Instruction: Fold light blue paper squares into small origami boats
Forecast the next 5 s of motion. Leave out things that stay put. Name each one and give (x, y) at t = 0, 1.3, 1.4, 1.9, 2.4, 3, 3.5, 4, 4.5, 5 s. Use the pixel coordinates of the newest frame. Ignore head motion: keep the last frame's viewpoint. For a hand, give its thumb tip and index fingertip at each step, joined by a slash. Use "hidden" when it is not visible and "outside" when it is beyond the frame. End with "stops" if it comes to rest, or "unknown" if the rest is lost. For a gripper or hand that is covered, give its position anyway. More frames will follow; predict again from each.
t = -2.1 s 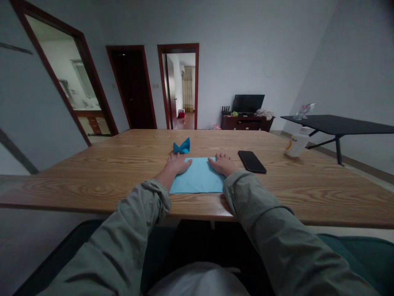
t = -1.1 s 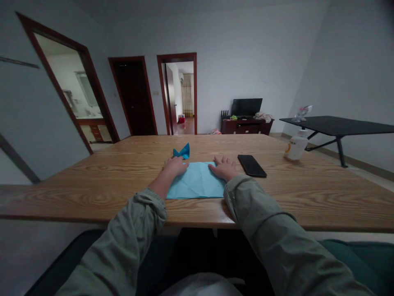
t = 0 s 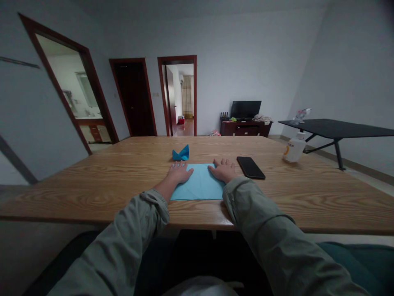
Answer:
bright blue origami paper: (181, 155) (181, 155) (181, 155) (181, 155) (181, 154) (191, 151) (199, 152) (197, 156) (195, 154) (200, 153)
left hand: (194, 169)/(187, 163) (193, 169)/(186, 161) (193, 168)/(186, 161) (188, 166)/(182, 159) (176, 158)/(175, 151) (180, 153)/(180, 150) (192, 151)/(186, 139) (197, 156)/(197, 155) (195, 152)/(195, 154) (202, 162)/(197, 146)
right hand: (209, 166)/(215, 160) (201, 170)/(206, 162) (204, 169)/(209, 161) (214, 166)/(218, 160) (222, 150)/(221, 147) (211, 157)/(213, 147) (205, 153)/(204, 153) (204, 161)/(203, 159) (201, 164)/(201, 148) (202, 160)/(202, 152)

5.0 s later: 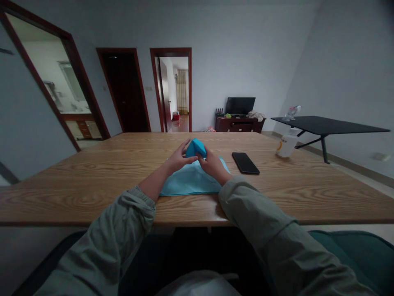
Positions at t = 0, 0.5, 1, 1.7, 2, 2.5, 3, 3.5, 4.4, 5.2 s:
bright blue origami paper: (196, 148) (195, 148) (190, 148) (188, 150) (189, 151) (189, 152) (193, 148) (191, 149) (191, 150) (194, 151)
left hand: (198, 158)/(192, 141) (190, 152)/(193, 142) (182, 151)/(185, 143) (185, 150)/(183, 144) (186, 152)/(184, 142) (189, 155)/(188, 145) (190, 156)/(187, 146) (188, 153)/(185, 154) (175, 147)/(177, 144) (181, 146)/(176, 138)
right hand: (198, 155)/(197, 148) (193, 152)/(197, 139) (199, 153)/(197, 139) (194, 154)/(194, 144) (194, 155)/(194, 147) (192, 160)/(193, 143) (197, 155)/(196, 151) (199, 153)/(200, 151) (207, 151)/(206, 149) (202, 155)/(199, 149)

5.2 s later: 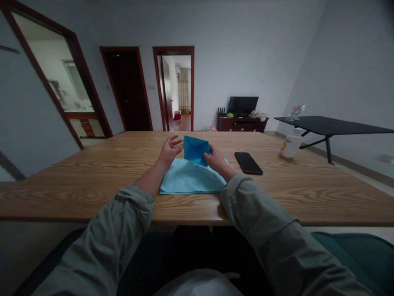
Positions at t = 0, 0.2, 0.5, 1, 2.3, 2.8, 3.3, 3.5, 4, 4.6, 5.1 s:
bright blue origami paper: (196, 150) (199, 150) (194, 147) (193, 147) (194, 141) (197, 160) (197, 169) (197, 169) (196, 169) (196, 170) (197, 174)
left hand: (184, 144)/(179, 137) (185, 145)/(187, 145) (187, 150)/(190, 143) (194, 154)/(192, 143) (166, 139)/(163, 138) (173, 159)/(171, 155) (172, 165)/(171, 160) (172, 162)/(172, 159) (172, 156)/(170, 150) (172, 155)/(172, 152) (173, 162)/(173, 158)
right hand: (204, 154)/(201, 148) (207, 152)/(205, 146) (200, 153)/(198, 144) (194, 153)/(196, 148) (224, 141)/(227, 142) (225, 158)/(227, 154) (225, 166)/(224, 161) (224, 166)/(223, 162) (221, 168)/(221, 165) (224, 167)/(223, 164) (225, 171)/(224, 169)

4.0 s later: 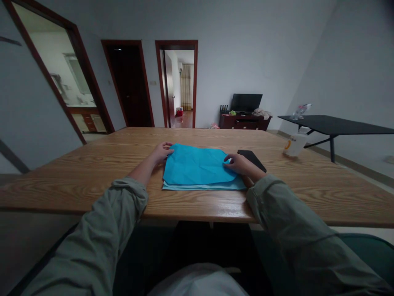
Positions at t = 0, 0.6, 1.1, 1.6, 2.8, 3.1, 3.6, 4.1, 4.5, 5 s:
left hand: (176, 152)/(174, 146) (175, 151)/(175, 148) (176, 159)/(176, 154) (177, 159)/(176, 157) (176, 160)/(174, 156) (177, 157)/(178, 150) (173, 188)/(179, 177) (175, 185)/(177, 177) (174, 174)/(177, 173) (168, 174)/(175, 173)

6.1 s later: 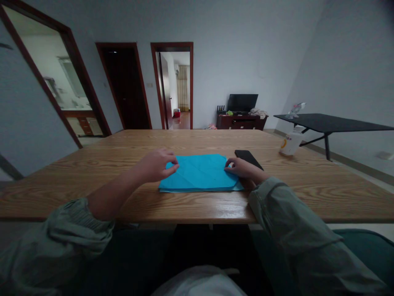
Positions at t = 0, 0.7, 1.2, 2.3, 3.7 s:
left hand: (178, 167)/(176, 168) (205, 162)/(199, 156) unknown
right hand: (225, 170)/(226, 168) (225, 166)/(226, 163) (230, 170)/(225, 163) (232, 185)/(228, 177) (220, 159)/(220, 157)

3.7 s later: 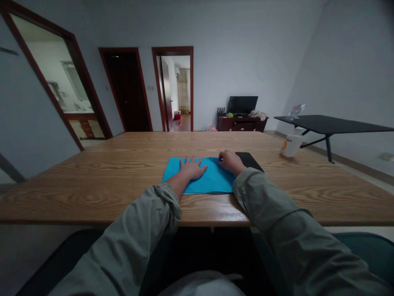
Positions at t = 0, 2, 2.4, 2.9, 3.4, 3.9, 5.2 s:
bright blue origami paper: (200, 177) hidden (198, 176) (196, 175) (198, 174) (196, 175) (193, 168)
right hand: (220, 162)/(220, 160) (196, 150)/(193, 152) (209, 154)/(207, 154) (204, 159)/(203, 156) (207, 159)/(205, 154) (207, 156)/(204, 154) (198, 151)/(197, 149)

